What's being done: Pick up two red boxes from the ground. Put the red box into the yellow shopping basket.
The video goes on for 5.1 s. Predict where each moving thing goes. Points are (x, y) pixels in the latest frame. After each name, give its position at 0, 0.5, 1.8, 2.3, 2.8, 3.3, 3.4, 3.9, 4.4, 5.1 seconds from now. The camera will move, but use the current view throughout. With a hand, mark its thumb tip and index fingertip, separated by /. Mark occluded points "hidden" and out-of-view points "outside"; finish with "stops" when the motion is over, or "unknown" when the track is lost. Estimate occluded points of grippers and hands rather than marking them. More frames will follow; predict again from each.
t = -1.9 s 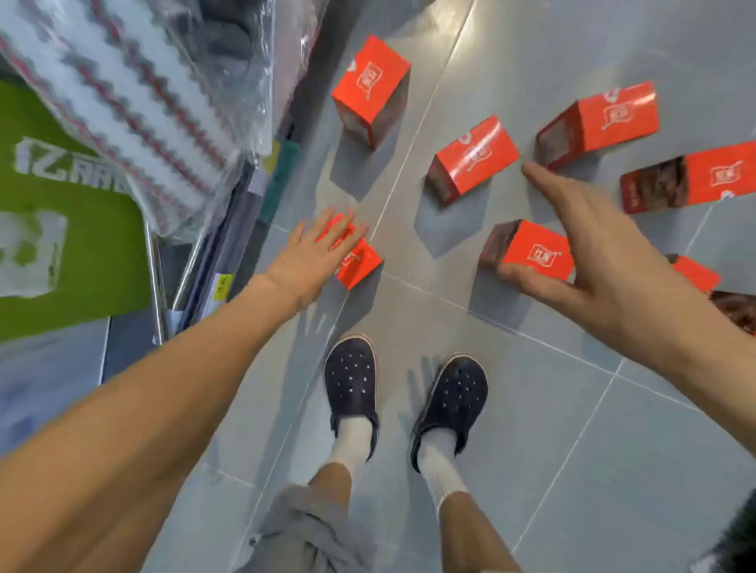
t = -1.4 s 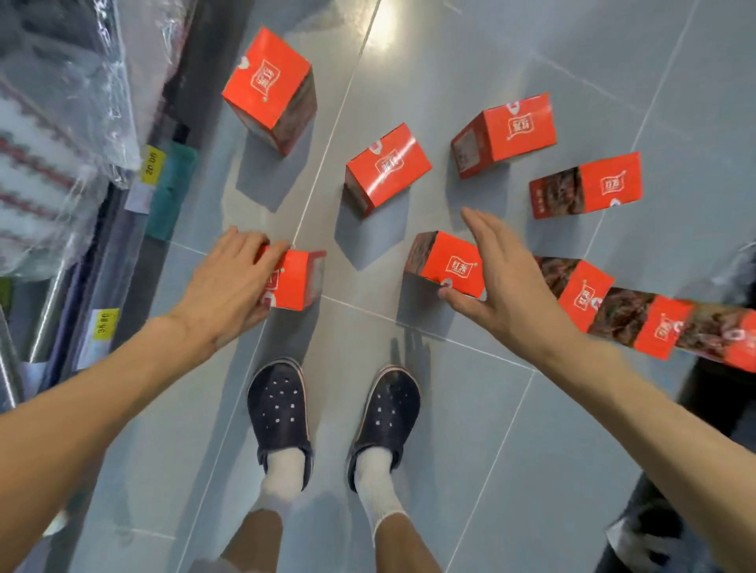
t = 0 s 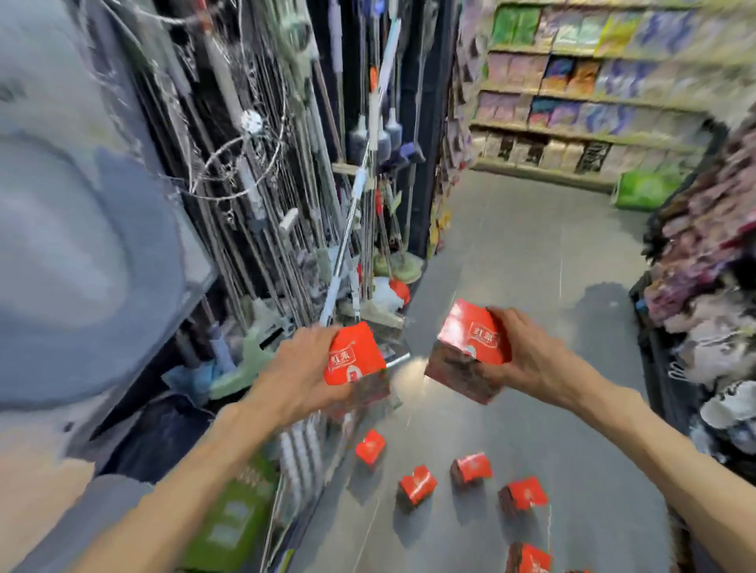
red carton box: (357, 366) outside hidden hidden hidden hidden hidden hidden hidden hidden
red carton box: (468, 350) (251, 418) hidden hidden hidden hidden hidden hidden hidden hidden
left hand: (362, 385)/(346, 334) outside unknown
right hand: (475, 372)/(482, 315) (246, 462)/(231, 350) unknown

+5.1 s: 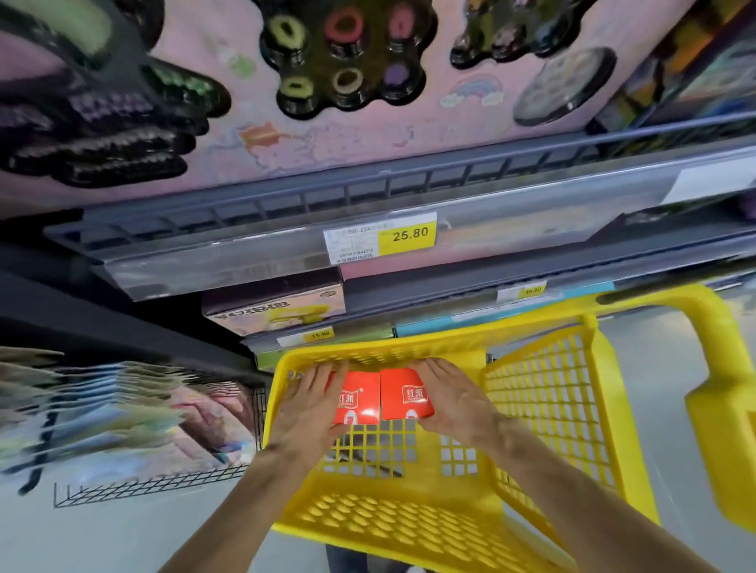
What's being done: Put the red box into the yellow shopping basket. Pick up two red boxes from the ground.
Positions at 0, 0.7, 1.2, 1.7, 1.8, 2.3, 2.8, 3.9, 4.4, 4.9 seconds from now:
red carton box: (405, 393) (424, 394) stops
left hand: (353, 421)/(343, 356) (364, 428)/(362, 357) unknown
right hand: (411, 420)/(409, 361) (440, 428)/(436, 357) unknown

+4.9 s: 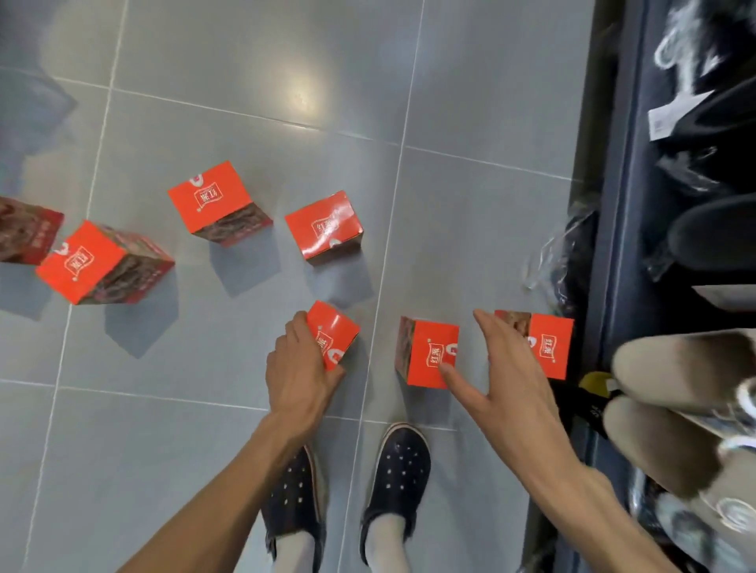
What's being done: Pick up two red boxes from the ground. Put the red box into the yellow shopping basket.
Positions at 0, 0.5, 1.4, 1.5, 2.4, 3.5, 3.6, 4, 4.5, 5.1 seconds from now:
red carton box: (331, 334) (297, 347) hidden hidden hidden hidden hidden hidden hidden hidden
left hand: (349, 366)/(309, 322) (305, 390)/(274, 330) unknown
right hand: (445, 366)/(478, 313) (393, 352)/(448, 346) unknown

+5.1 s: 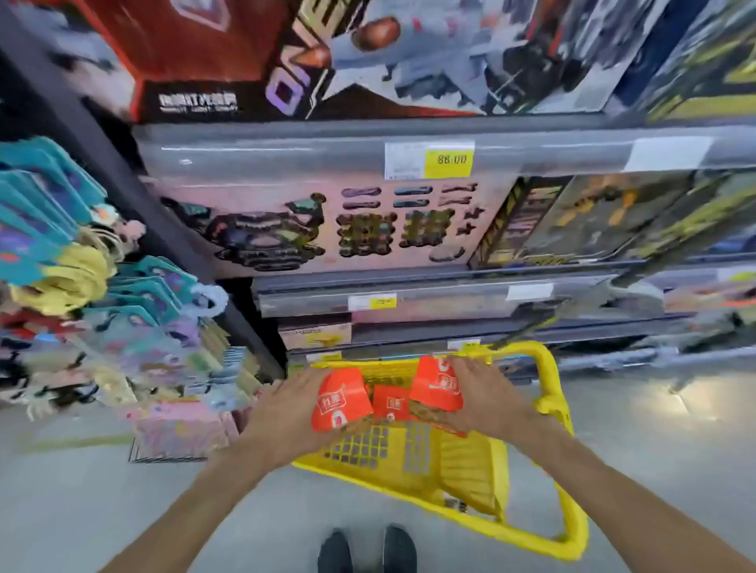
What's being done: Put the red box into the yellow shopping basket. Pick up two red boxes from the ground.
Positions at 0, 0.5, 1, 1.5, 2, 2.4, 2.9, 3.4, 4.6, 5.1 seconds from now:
red carton box: (341, 402) (338, 419) (345, 423) (357, 438) (346, 431) (352, 431) hidden hidden hidden hidden
red carton box: (438, 391) (431, 404) (425, 409) (425, 410) (427, 408) (427, 408) (427, 408) hidden hidden hidden
left hand: (358, 428)/(337, 372) (335, 443)/(333, 393) (340, 447)/(343, 397) (350, 461)/(361, 414) (325, 455)/(337, 415) (345, 445)/(352, 408) (749, 458)/(733, 385) outside outside outside
right hand: (421, 411)/(445, 364) (440, 428)/(435, 391) (429, 430)/(426, 394) (423, 435)/(427, 388) (420, 434)/(427, 387) (435, 427)/(444, 380) outside unknown

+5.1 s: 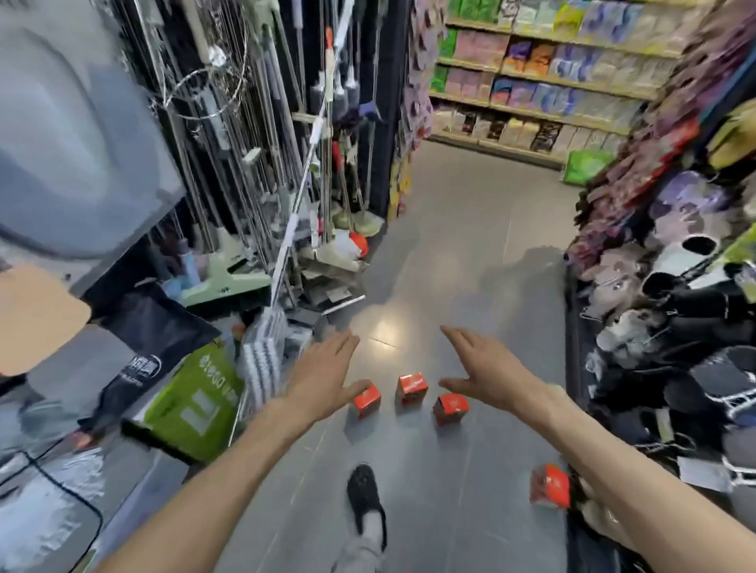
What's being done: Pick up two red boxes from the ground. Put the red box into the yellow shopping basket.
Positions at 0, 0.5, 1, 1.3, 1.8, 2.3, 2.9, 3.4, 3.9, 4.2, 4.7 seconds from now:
red carton box: (366, 401) (366, 401) (366, 401) (369, 401) (356, 408) (348, 353) (294, 226) (80, 429) hidden hidden hidden
red carton box: (411, 388) (411, 388) (411, 388) (411, 388) (408, 391) (399, 337) (359, 193) (174, 263) hidden hidden hidden
left hand: (373, 382)/(357, 333) (371, 346)/(359, 330) (372, 403)/(358, 379) (367, 407)/(359, 388) (359, 410)/(351, 391) (349, 352)/(341, 335) (310, 226)/(278, 196) (120, 408)/outside unknown
right hand: (438, 377)/(446, 322) (411, 337)/(412, 308) (399, 389)/(397, 366) (404, 389)/(402, 365) (417, 391)/(408, 374) (407, 340)/(400, 323) (362, 198)/(353, 163) (200, 264)/(123, 220) unknown

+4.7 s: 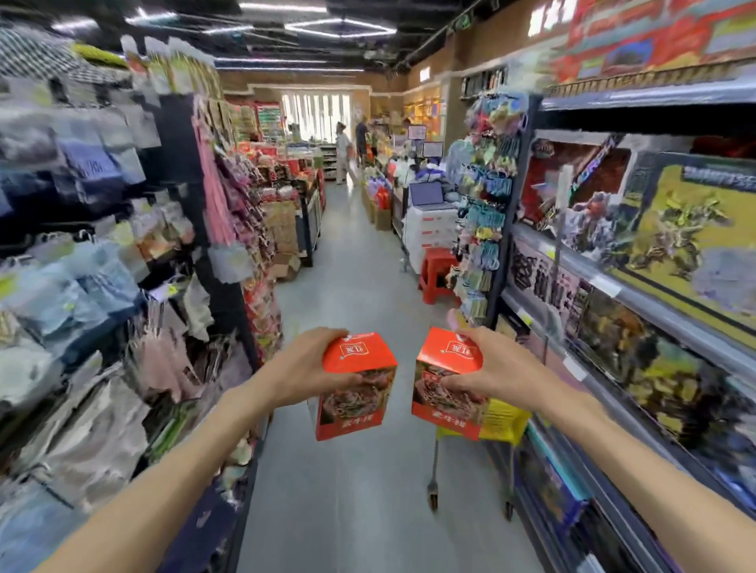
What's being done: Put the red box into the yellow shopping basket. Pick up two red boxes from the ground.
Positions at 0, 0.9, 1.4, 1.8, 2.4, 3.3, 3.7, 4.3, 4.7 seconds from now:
red carton box: (356, 385) (409, 247) (472, 261) (486, 296) (474, 363) (468, 375) (467, 377) (466, 366) (466, 366)
red carton box: (451, 383) (443, 251) (496, 264) (502, 297) (482, 345) (478, 371) (473, 386) (469, 394) (469, 394)
left hand: (364, 378)/(349, 330) (412, 245)/(417, 231) (472, 262)/(488, 254) (479, 293)/(500, 298) (464, 361)/(484, 363) (456, 368)/(474, 371) (455, 369)/(473, 371) (470, 356)/(483, 358) (480, 315)/(500, 318)
right hand: (440, 384)/(455, 354) (434, 249)/(449, 242) (488, 259)/(514, 254) (493, 292)/(521, 297) (474, 339)/(496, 350) (466, 372)/(488, 373) (463, 388)/(482, 387) (465, 374)/(482, 378) (482, 330)/(503, 338)

